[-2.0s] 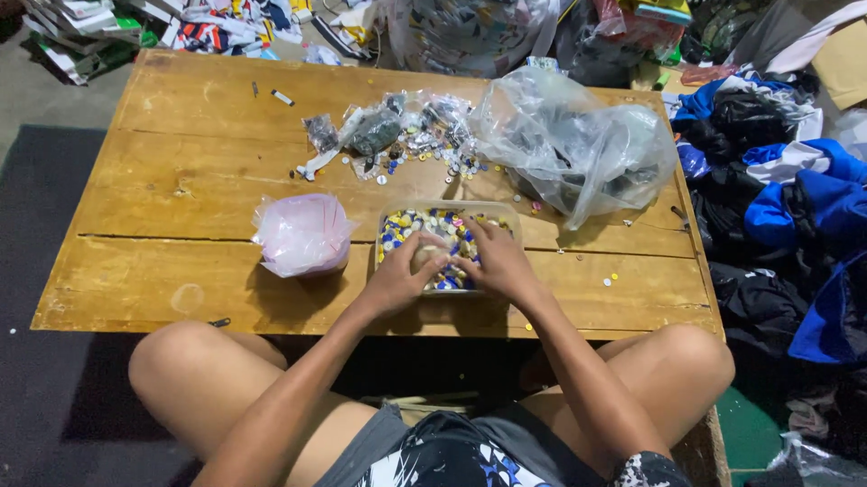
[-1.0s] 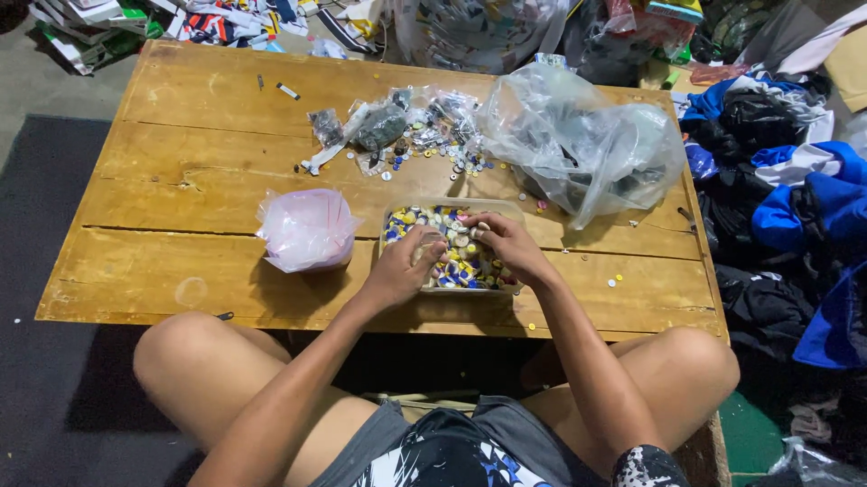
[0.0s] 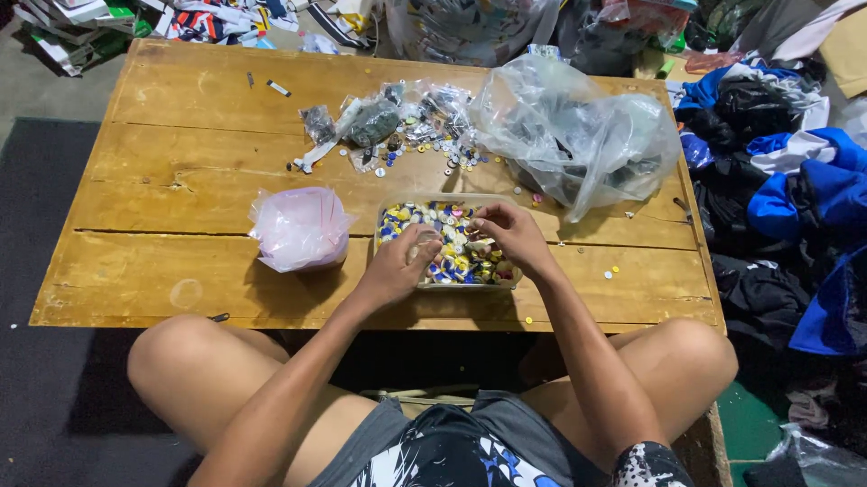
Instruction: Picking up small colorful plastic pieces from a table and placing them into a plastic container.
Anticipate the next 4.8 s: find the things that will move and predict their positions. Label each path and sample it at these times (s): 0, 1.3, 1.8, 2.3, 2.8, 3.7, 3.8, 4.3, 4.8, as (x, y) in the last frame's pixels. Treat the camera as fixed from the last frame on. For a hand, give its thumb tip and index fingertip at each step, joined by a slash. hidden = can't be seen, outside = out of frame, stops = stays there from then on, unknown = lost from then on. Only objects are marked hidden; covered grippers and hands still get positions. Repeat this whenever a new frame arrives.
small clear plastic bag of white buttons: (424, 246) (429, 249) (440, 251) (438, 256) (443, 261) (443, 273) stops
left hand: (444, 242)/(443, 238) (443, 255)/(437, 248) (448, 264)/(441, 246) (442, 281)/(448, 240) (448, 285)/(454, 238) (445, 296)/(467, 250) stops
right hand: (472, 224)/(474, 216) (462, 248)/(462, 238) (463, 239)/(455, 224) (459, 239)/(446, 235) (462, 236)/(455, 232) (477, 270)/(459, 272) (482, 265)/(464, 272) (471, 282)/(455, 279) (469, 286)/(458, 279)

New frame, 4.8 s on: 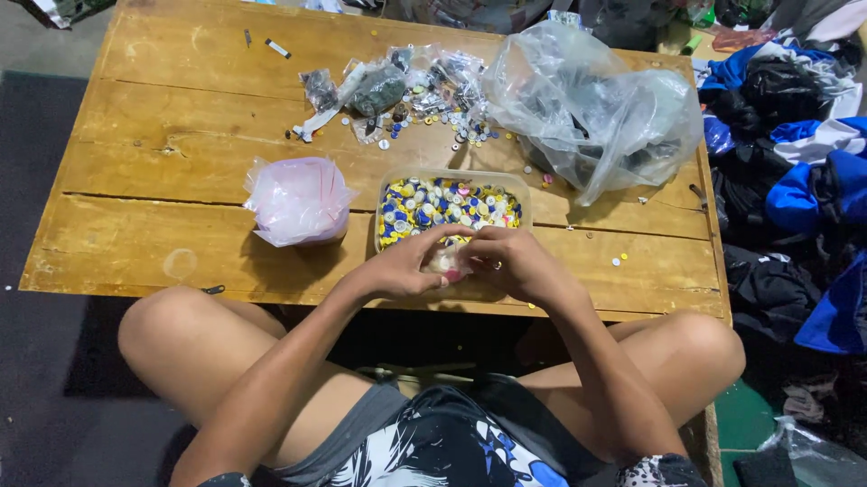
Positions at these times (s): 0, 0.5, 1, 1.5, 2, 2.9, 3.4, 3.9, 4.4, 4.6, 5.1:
small clear plastic bag of white buttons: (450, 261) (447, 265) (447, 266) (446, 263) (443, 255) (445, 247) (439, 245) (425, 229) (437, 237) (443, 239) (440, 228)
small pink button: (454, 275) (461, 274) (458, 277) (458, 275) hidden hidden (488, 206) hidden hidden hidden hidden
left hand: (450, 280)/(478, 230) (454, 284)/(474, 234) (452, 274)/(474, 238) (458, 276)/(473, 241) (454, 270)/(470, 234) (454, 265)/(467, 225) (457, 246)/(459, 235) (447, 224)/(443, 215) (456, 242)/(449, 229) (454, 255)/(450, 231) (451, 251)/(445, 211)
right hand: (472, 269)/(461, 261) (469, 269)/(456, 261) (469, 277)/(460, 271) (469, 273)/(460, 268) (464, 266)/(459, 258) (462, 241)/(457, 232) (491, 208)/(494, 202) (462, 235)/(458, 221) (482, 208)/(478, 198) (466, 224)/(461, 211) (483, 202)/(475, 191)

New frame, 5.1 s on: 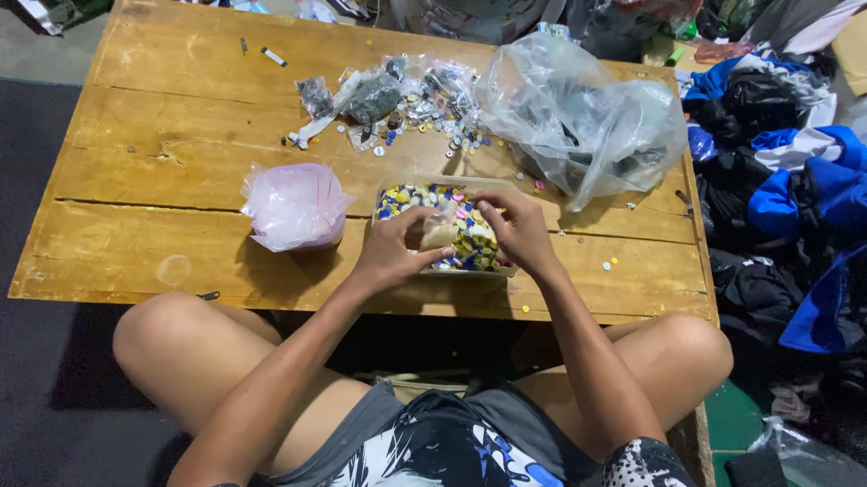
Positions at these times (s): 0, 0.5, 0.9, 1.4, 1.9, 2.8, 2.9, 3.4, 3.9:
small clear plastic bag of white buttons: (438, 230) (419, 220) (423, 228) (438, 239) (422, 229) (424, 232) (426, 233) stops
left hand: (448, 252)/(442, 213) (437, 230)/(430, 202) (445, 233)/(442, 216) (451, 257)/(447, 236) (442, 229)/(429, 224) (448, 239)/(436, 221) (448, 244)/(439, 224) (438, 256)/(443, 225) (438, 253)/(450, 218)
right hand: (479, 205)/(471, 194) (463, 231)/(459, 223) (472, 220)/(465, 209) (450, 230)/(444, 218) (462, 226)/(453, 215) (462, 214)/(457, 205) (462, 213)/(453, 203) (446, 237)/(438, 222) (440, 231)/(439, 219)

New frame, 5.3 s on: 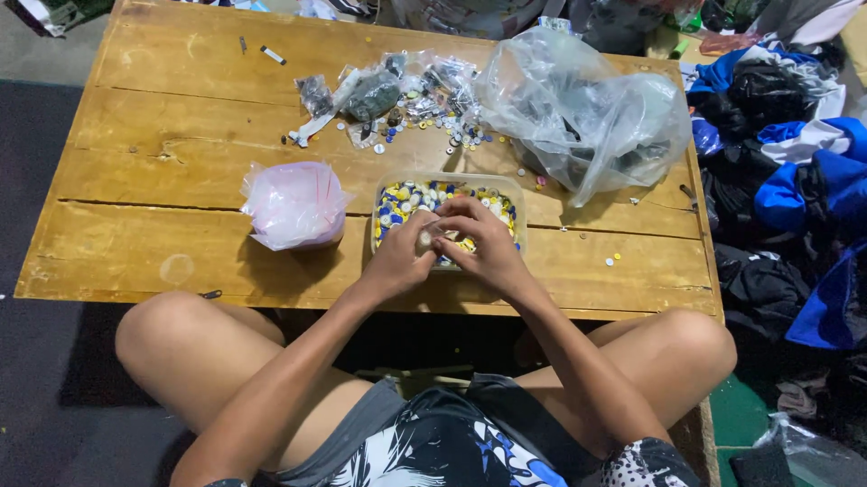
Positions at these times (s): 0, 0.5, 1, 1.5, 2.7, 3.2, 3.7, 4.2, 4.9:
small clear plastic bag of white buttons: (431, 237) (432, 237) (432, 246) (439, 246) (436, 249) (443, 240) (431, 234) (416, 227) (414, 229)
left hand: (433, 253)/(445, 227) (435, 258)/(448, 226) (439, 261)/(438, 251) (446, 257)/(453, 252) (440, 263)/(452, 243) (440, 254)/(454, 228) (447, 250)/(439, 227) (443, 229)/(427, 217) (440, 228)/(428, 215)
right hand: (437, 240)/(435, 229) (444, 236)/(444, 229) (449, 252)/(440, 239) (454, 247)/(451, 238) (448, 253)/(451, 246) (449, 240)/(453, 228) (466, 220)/(460, 206) (447, 245)/(447, 213) (468, 217)/(453, 206)

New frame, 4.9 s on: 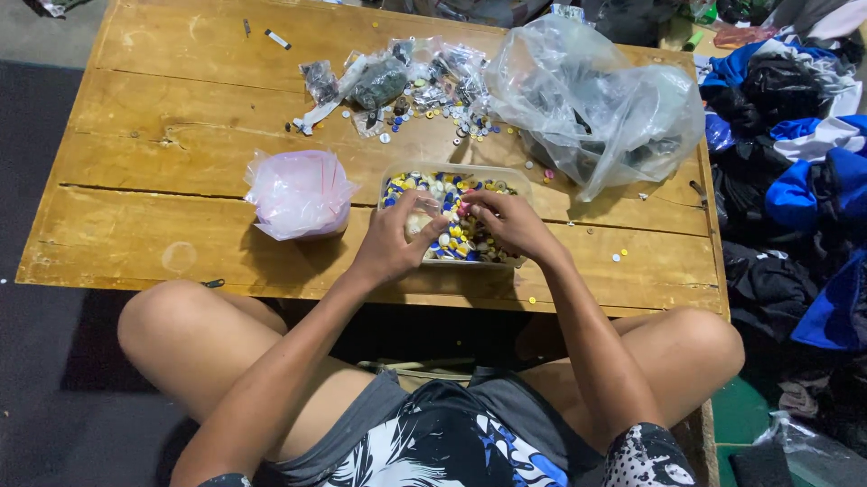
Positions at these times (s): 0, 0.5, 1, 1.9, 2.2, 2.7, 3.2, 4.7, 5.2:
small clear plastic bag of white buttons: (421, 221) (421, 221) (424, 223) (444, 229) (444, 235) (447, 239) (433, 225) (427, 221) (439, 232)
left hand: (448, 220)/(435, 206) (447, 221)/(436, 208) (450, 223)/(438, 212) (442, 244)/(443, 224) (445, 251)/(446, 230) (454, 258)/(451, 233) (446, 223)/(443, 221) (448, 228)/(430, 215) (459, 241)/(445, 226)
right hand: (475, 210)/(460, 198) (483, 206)/(468, 189) (470, 221)/(468, 213) (459, 226)/(448, 209) (458, 228)/(453, 223) (463, 223)/(458, 217) (465, 213)/(460, 203) (482, 219)/(471, 198) (482, 209)/(470, 184)

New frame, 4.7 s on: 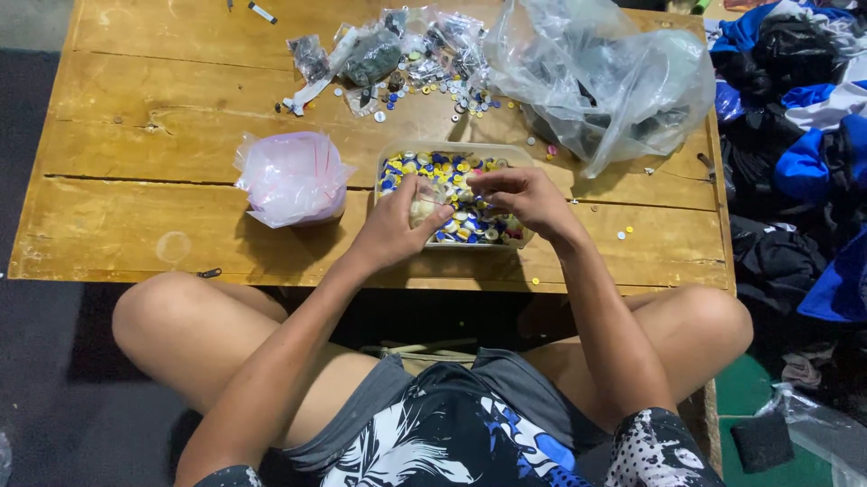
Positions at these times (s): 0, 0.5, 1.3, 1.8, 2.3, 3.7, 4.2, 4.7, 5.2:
small clear plastic bag of white buttons: (427, 204) (440, 215) (435, 215) (436, 215) (445, 216) (448, 211) (445, 213) (448, 216) (446, 222)
left hand: (449, 211)/(429, 197) (461, 224)/(446, 208) (457, 222)/(443, 206) (457, 224)/(444, 206) (455, 231)/(447, 212) (449, 223)/(461, 190) (449, 231)/(449, 211) (459, 233)/(448, 224) (450, 231)/(458, 219)
right hand: (484, 199)/(472, 178) (484, 189)/(471, 164) (477, 202)/(466, 189) (483, 192)/(478, 178) (487, 205)/(458, 183) (471, 202)/(459, 193) (464, 211)/(456, 200) (460, 218)/(466, 202) (458, 222)/(449, 207)

